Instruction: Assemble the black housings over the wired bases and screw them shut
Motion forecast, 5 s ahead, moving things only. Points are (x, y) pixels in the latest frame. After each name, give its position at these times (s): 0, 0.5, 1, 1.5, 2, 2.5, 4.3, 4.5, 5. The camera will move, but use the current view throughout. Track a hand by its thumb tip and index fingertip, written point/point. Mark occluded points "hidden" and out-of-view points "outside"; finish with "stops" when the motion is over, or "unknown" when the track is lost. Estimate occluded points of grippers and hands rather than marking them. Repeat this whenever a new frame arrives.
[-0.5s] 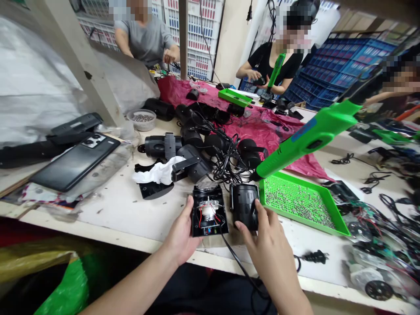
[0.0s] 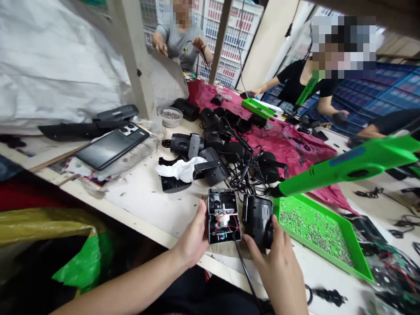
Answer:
black curved housing cover with bracket: (258, 220) (244, 219) (227, 217) (223, 219) (229, 212) (227, 212) (228, 232) (229, 235) (239, 239)
green electric screwdriver: (345, 167) (345, 167) (345, 167) (345, 167) (345, 167) (345, 167) hidden (339, 186) outside
left hand: (203, 199)/(221, 196) (199, 198)/(219, 189) (199, 199)/(217, 188) (216, 211)/(222, 195) (239, 213)/(228, 198) (234, 213)/(222, 194) (229, 227)/(229, 226) (231, 231)/(231, 231) (248, 234)/(235, 212)

